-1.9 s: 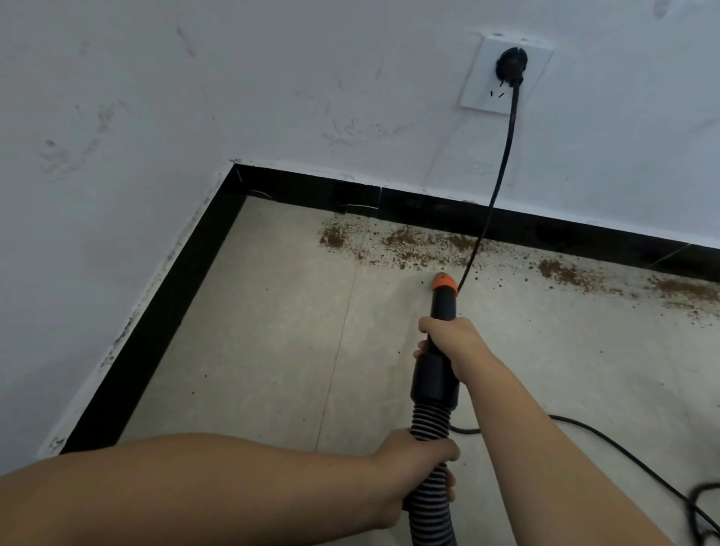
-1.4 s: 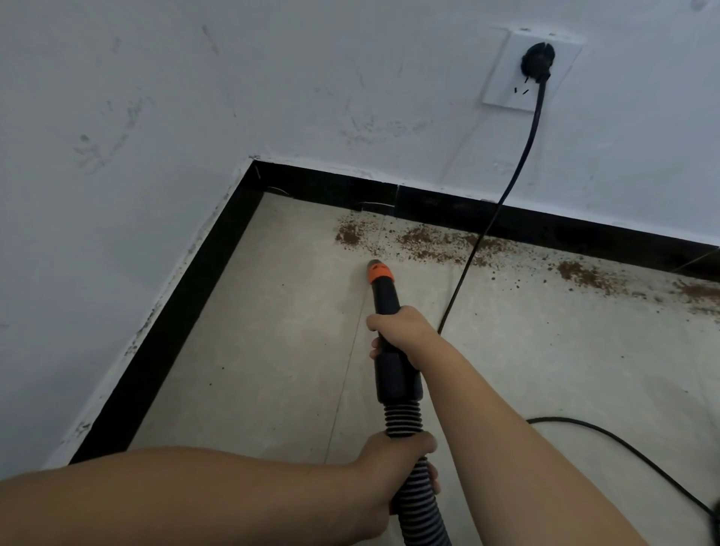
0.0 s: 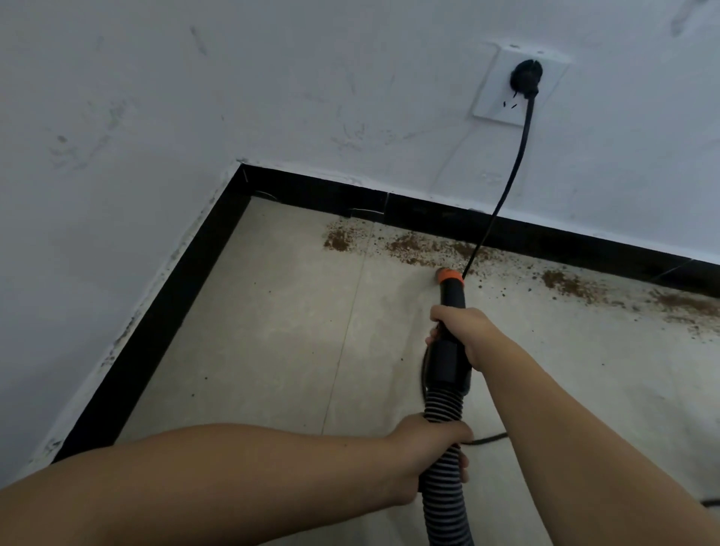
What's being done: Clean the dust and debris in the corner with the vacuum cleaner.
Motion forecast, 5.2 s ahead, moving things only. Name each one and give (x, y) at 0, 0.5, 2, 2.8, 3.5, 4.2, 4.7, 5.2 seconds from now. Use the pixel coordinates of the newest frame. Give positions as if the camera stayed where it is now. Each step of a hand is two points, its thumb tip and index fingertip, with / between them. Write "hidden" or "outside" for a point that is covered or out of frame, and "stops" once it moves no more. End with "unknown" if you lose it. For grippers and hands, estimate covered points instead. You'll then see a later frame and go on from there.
black vacuum hose with orange-tipped nozzle: (447, 371) (364, 352) (397, 342) (393, 336) (448, 335) (359, 314) (372, 311) (411, 324)
left hand: (472, 438)/(461, 438) (399, 409)/(394, 415) (428, 396)/(421, 401) (424, 389)/(416, 393) (475, 390)/(465, 391) (395, 357)/(392, 365) (403, 356)/(396, 364) (441, 375)/(433, 381)
right hand: (426, 320)/(433, 320) (336, 307)/(344, 302) (374, 295)/(383, 293) (368, 291)/(376, 288) (424, 290)/(432, 288) (328, 276)/(337, 272) (346, 271)/(356, 267) (387, 280)/(395, 278)

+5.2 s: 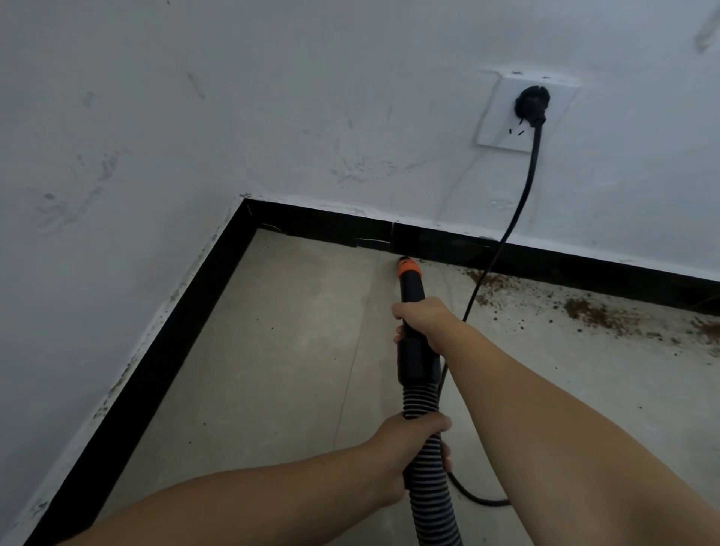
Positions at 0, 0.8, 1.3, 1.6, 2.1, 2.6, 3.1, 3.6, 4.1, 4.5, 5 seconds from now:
black vacuum hose with orange-tipped nozzle: (419, 367) (447, 367) (489, 416) (612, 457) (609, 519) outside outside outside (596, 473) (625, 468) (692, 453)
left hand: (451, 429)/(443, 436) (484, 428)/(475, 432) (533, 502)/(523, 500) outside outside outside outside outside outside outside outside
right hand: (393, 317)/(402, 313) (418, 319)/(426, 314) (442, 358)/(447, 358) (518, 365)/(527, 359) (538, 437)/(544, 433) (612, 471)/(617, 464) (650, 488)/(656, 486) (707, 510)/(713, 509) (544, 400)/(554, 397) (580, 393)/(582, 393) (649, 386)/(652, 385)

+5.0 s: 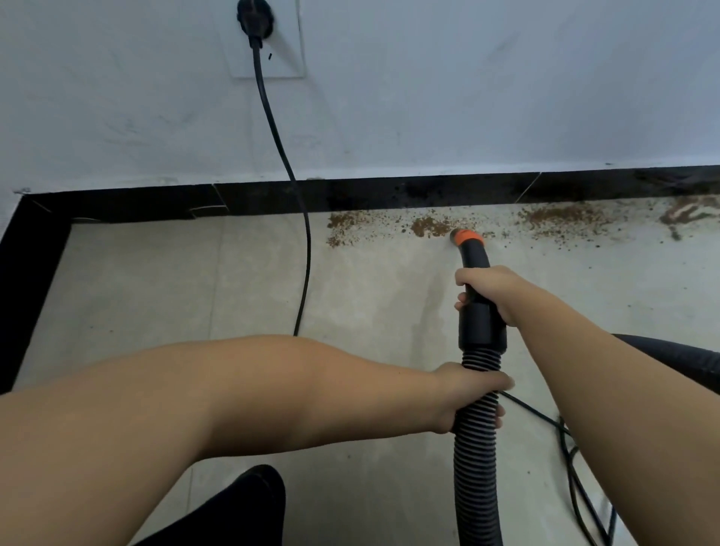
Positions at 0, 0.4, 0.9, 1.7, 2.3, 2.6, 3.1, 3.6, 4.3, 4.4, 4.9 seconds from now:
black vacuum hose with orange-tipped nozzle: (481, 333) (432, 343) (377, 340) (513, 323) (462, 313) (462, 310) (396, 324) (398, 319) (373, 321) (371, 322) (474, 297)
left hand: (512, 384)/(498, 389) (470, 388)/(462, 395) (420, 384)/(413, 391) (537, 373)/(520, 377) (494, 356)/(481, 362) (492, 352)/(480, 358) (433, 365)/(426, 374) (427, 360)/(419, 367) (403, 356)/(399, 364) (404, 360)/(400, 368) (497, 341)/(484, 346)
right hand: (455, 286)/(462, 283) (397, 293)/(403, 291) (341, 295)/(350, 289) (491, 279)/(500, 279) (436, 268)/(444, 266) (434, 266)/(441, 265) (362, 280)/(369, 277) (372, 272)/(379, 271) (342, 274)/(349, 271) (339, 277)/(345, 274) (455, 255)/(462, 255)

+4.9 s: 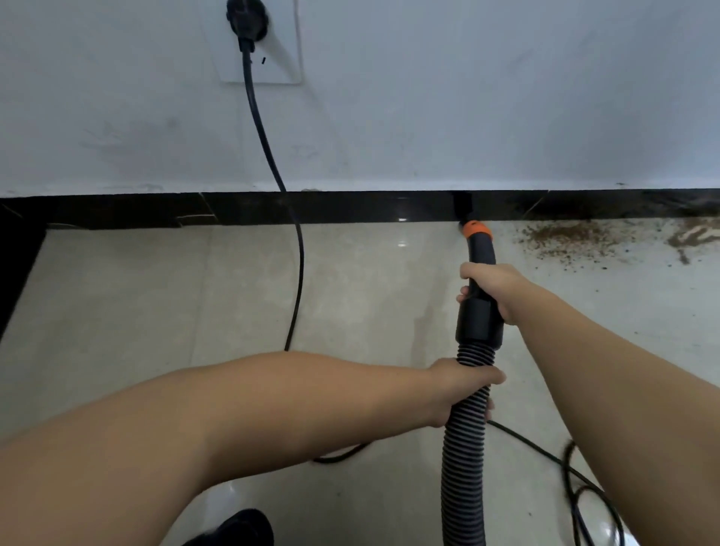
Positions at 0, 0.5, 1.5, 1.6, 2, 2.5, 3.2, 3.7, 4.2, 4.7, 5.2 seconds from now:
black vacuum hose with orange-tipped nozzle: (479, 326) (469, 357) (557, 466) (573, 464) (571, 430) (567, 401) (572, 371) hidden hidden hidden hidden
left hand: (504, 377)/(489, 382) (495, 412)/(484, 419) outside/(539, 543) (586, 541)/(558, 536) (609, 517)/(580, 514) (583, 469)/(557, 464) (586, 420)/(571, 421) unknown
right hand: (459, 278)/(467, 279) (448, 301)/(456, 300) (570, 403)/(574, 415) (583, 400)/(591, 410) (560, 362)/(559, 361) (570, 340)/(574, 352) (576, 316)/(582, 328) unknown

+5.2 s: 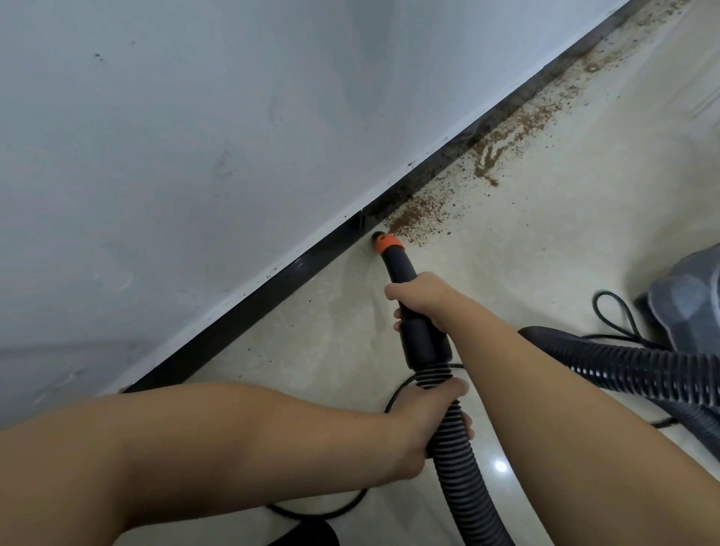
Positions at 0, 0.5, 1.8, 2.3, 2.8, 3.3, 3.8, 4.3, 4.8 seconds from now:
black vacuum hose with orange-tipped nozzle: hidden hidden hidden (416, 333) (447, 354) (405, 318) (455, 355) (414, 315) (455, 345)

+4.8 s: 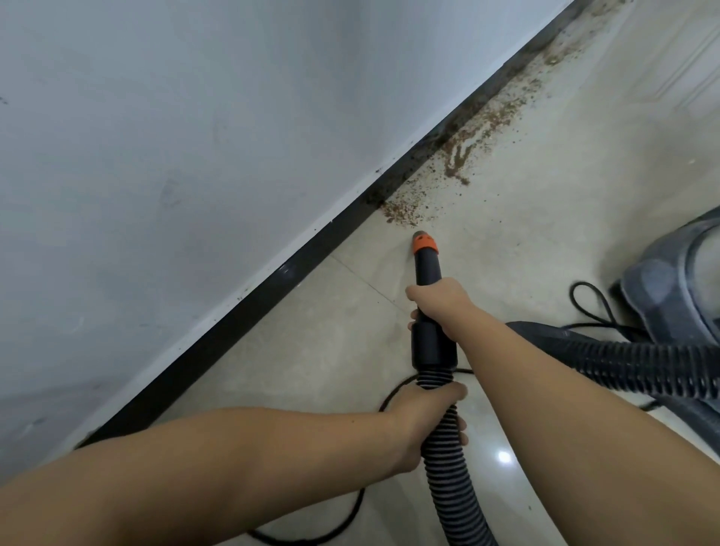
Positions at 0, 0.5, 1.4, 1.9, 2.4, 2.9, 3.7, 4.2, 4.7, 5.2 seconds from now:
black vacuum hose with orange-tipped nozzle: (434, 351) (398, 324) (400, 325) (448, 365) (446, 337) (405, 304) (426, 310) (426, 315) (421, 300) (445, 307)
left hand: (467, 393)/(460, 402) (433, 358)/(426, 369) (435, 358)/(427, 367) (489, 417)/(477, 424) (482, 379)/(475, 388) (442, 329)/(436, 341) (459, 339)/(455, 354) (457, 351)/(449, 360) (456, 329)/(450, 341) (477, 343)/(468, 352)
right hand: (408, 294)/(419, 293) (370, 274)/(382, 272) (369, 276)/(380, 274) (412, 312)/(423, 309) (416, 287)/(427, 283) (378, 255)/(390, 251) (401, 258)/(412, 258) (403, 264)/(413, 264) (401, 251)/(410, 250) (424, 257)/(435, 258)

